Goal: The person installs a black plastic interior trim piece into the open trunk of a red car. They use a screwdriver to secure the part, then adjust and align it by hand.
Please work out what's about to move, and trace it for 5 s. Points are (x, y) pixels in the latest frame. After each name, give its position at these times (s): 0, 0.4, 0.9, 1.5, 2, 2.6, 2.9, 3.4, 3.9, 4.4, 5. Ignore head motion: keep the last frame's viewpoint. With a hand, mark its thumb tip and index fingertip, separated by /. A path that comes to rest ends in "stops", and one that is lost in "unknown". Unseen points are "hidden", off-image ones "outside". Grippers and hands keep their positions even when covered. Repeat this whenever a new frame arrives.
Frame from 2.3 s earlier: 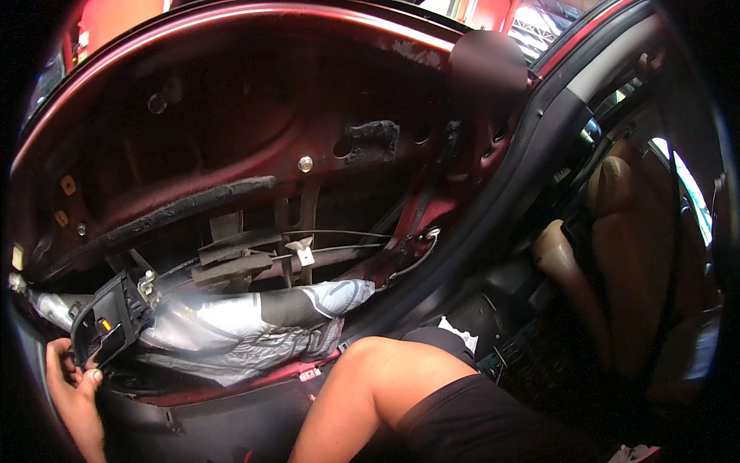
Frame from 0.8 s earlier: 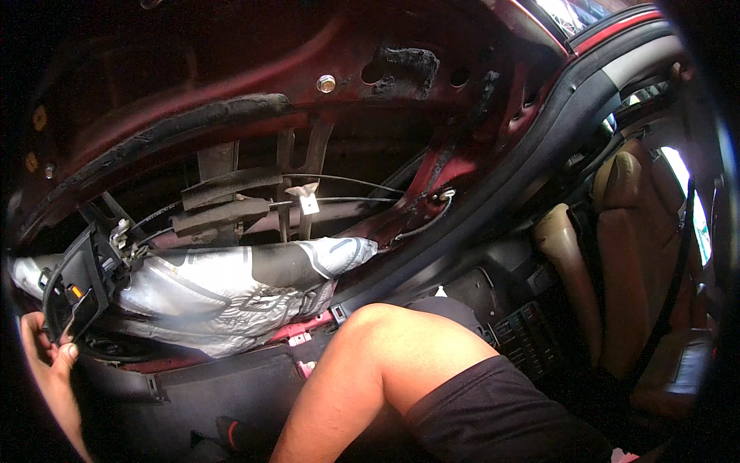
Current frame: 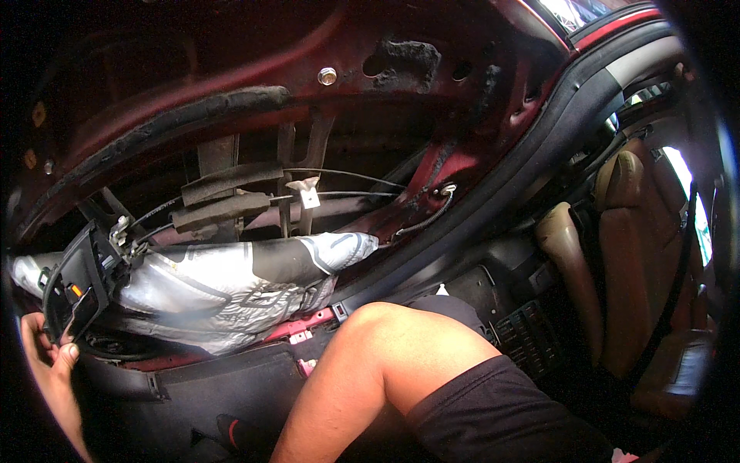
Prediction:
black interior door handle assembly: (81, 286) (93, 278) (82, 284) (79, 286) (81, 285) (81, 282) (81, 283) (83, 282) (95, 282) (84, 266) (78, 277)
left hand: (63, 350)/(37, 311) (75, 356)/(52, 325) (56, 349)/(32, 316) (61, 350)/(32, 309) (61, 346)/(31, 307) (61, 346)/(33, 309) (62, 347)/(38, 313) (62, 349)/(41, 319) (71, 356)/(49, 325) (55, 341)/(36, 312) (56, 341)/(37, 310)

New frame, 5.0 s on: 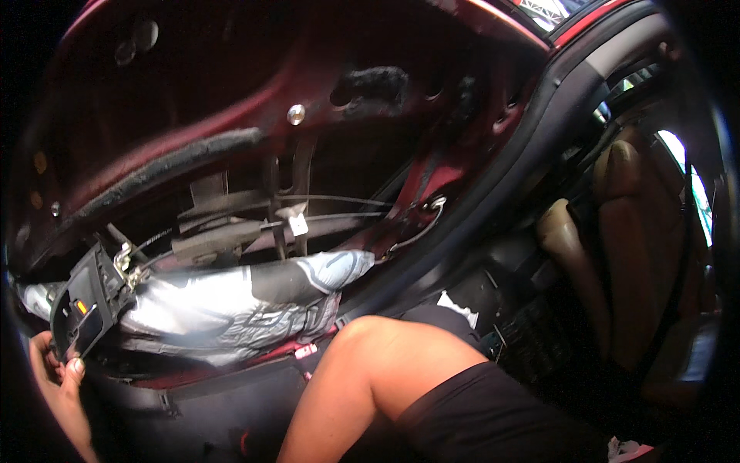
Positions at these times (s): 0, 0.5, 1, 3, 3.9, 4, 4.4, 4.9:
black interior door handle assembly: (88, 303) (97, 300) (94, 301) (50, 313) (74, 330) (70, 334) (82, 320) (72, 318)
red car door without trim panel: (252, 141) (252, 141) (252, 141) (252, 141) (252, 141) (252, 141) (252, 141) (233, 133)
right hand: outside outside outside (107, 317)/(50, 239) (97, 309)/(62, 270) (95, 308)/(61, 269) (121, 301)/(64, 263) (119, 310)/(65, 264)

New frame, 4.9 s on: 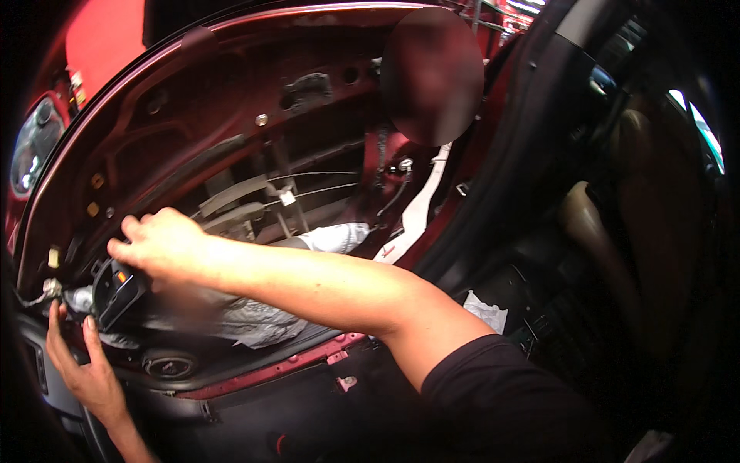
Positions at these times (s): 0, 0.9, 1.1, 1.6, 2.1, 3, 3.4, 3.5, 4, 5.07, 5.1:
black interior door handle assembly: (120, 286) (107, 296) (114, 295) (133, 292) (129, 286) (103, 298) (107, 294) (107, 294) (118, 265) (103, 295) (104, 294)
left hand: (80, 320)/(55, 298) (85, 297)/(82, 289) (89, 310)/(90, 297) (89, 292)/(106, 290) (88, 293)/(100, 291) (99, 321)/(90, 318) (105, 304)/(91, 308) (107, 307)/(91, 309) (119, 293)/(100, 291) (118, 313)/(96, 307) (118, 312)/(96, 307)
right hand: (160, 284)/(119, 247) (124, 274)/(107, 232) (117, 315)/(89, 274) (274, 447)/(200, 448) outside (114, 277)/(103, 249) (121, 274)/(104, 251) (121, 274)/(103, 252) (137, 257)/(115, 235) (142, 312)/(114, 261) (142, 313)/(113, 260)

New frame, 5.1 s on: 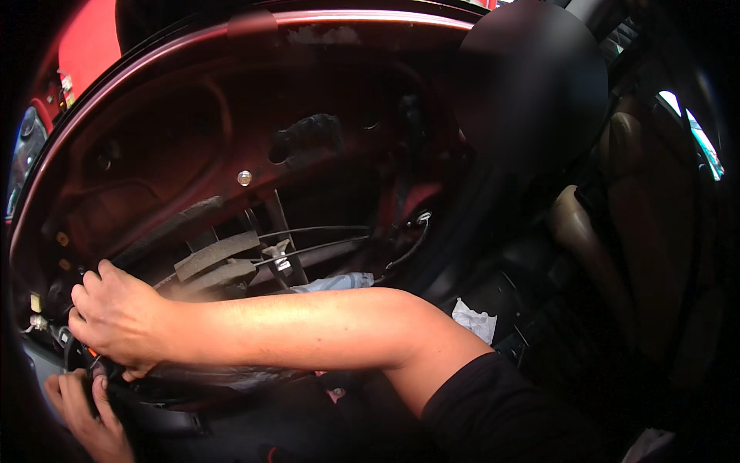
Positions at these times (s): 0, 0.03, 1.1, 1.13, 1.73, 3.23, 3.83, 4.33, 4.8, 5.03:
black interior door handle assembly: (88, 354) (88, 353) (99, 332) (98, 331) (98, 332) (95, 352) (100, 342) (99, 331) (94, 346) (87, 375)
red car door without trim panel: (213, 206) (213, 206) (213, 206) (213, 206) (213, 206) (209, 191) (208, 180) (213, 175) (198, 181) (211, 193)
left hand: (106, 376)/(82, 367) (106, 375)/(83, 368) (109, 362)/(83, 340) (111, 361)/(85, 340) (115, 348)/(89, 334) (100, 368)/(85, 373) (111, 379)/(82, 348) (107, 377)/(80, 345) (99, 386)/(78, 357) (102, 403)/(87, 388)
right hand: (130, 368)/(93, 316) (130, 368)/(92, 315) (129, 347)/(98, 291) (130, 347)/(99, 292) (136, 344)/(88, 294) (126, 358)/(99, 317) (131, 350)/(102, 308) (133, 348)/(101, 302) (132, 358)/(97, 312) (129, 363)/(100, 333)

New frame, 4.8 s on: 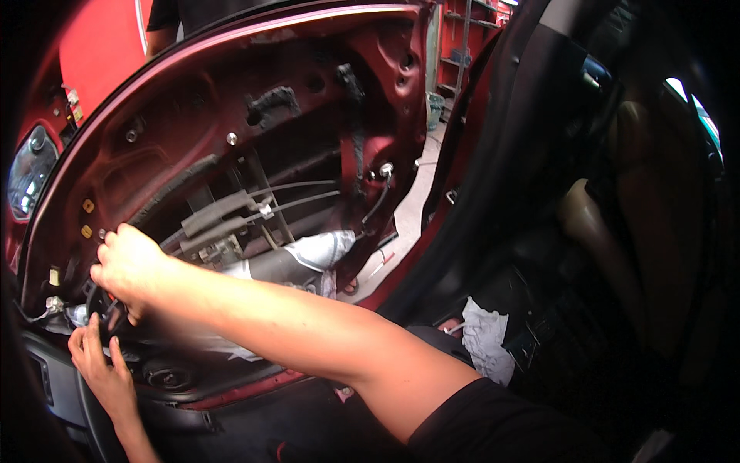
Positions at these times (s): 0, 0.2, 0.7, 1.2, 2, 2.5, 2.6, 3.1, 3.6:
black interior door handle assembly: (106, 306) (95, 323) (80, 319) (98, 323) (110, 348) (70, 295) stops
red car door without trim panel: (208, 166) (218, 173) (216, 180) (213, 185) (218, 166) (219, 172) stops
left hand: (106, 345)/(90, 314) (105, 350)/(93, 333) (91, 343)/(80, 329) (119, 340)/(97, 334) (116, 368)/(100, 356) (98, 319)/(79, 301) (102, 318)/(84, 298) (102, 321)/(84, 297) (107, 322)/(88, 304)
right hand: (140, 318)/(114, 274) (137, 317)/(114, 286) (110, 322)/(102, 292) (124, 326)/(103, 282) (143, 347)/(105, 300) (98, 292)/(91, 253) (101, 292)/(97, 254) (116, 311)/(100, 262) (114, 310)/(101, 261)

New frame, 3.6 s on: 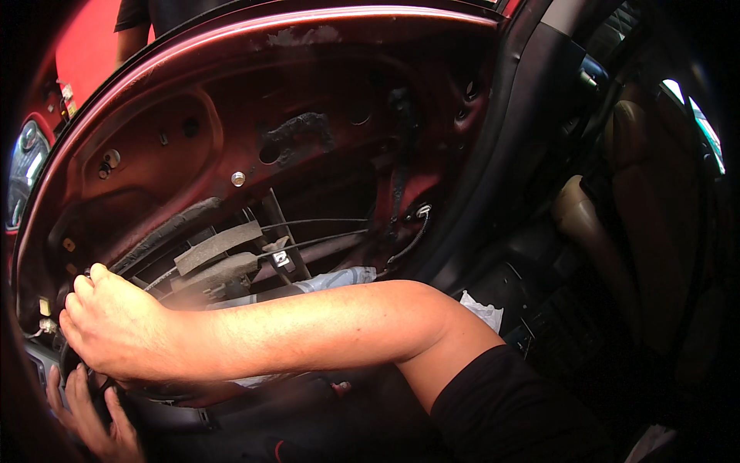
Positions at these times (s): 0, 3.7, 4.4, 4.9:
black interior door handle assembly: (71, 359) (84, 387) (113, 406) (107, 348)
left hand: (108, 381)/(85, 368) (87, 407)/(64, 383) (79, 381)/(86, 358) (66, 388)/(69, 362)
right hand: (112, 367)/(89, 317) (102, 362)/(78, 323) (124, 398)/(86, 364) (285, 455)/(267, 445)

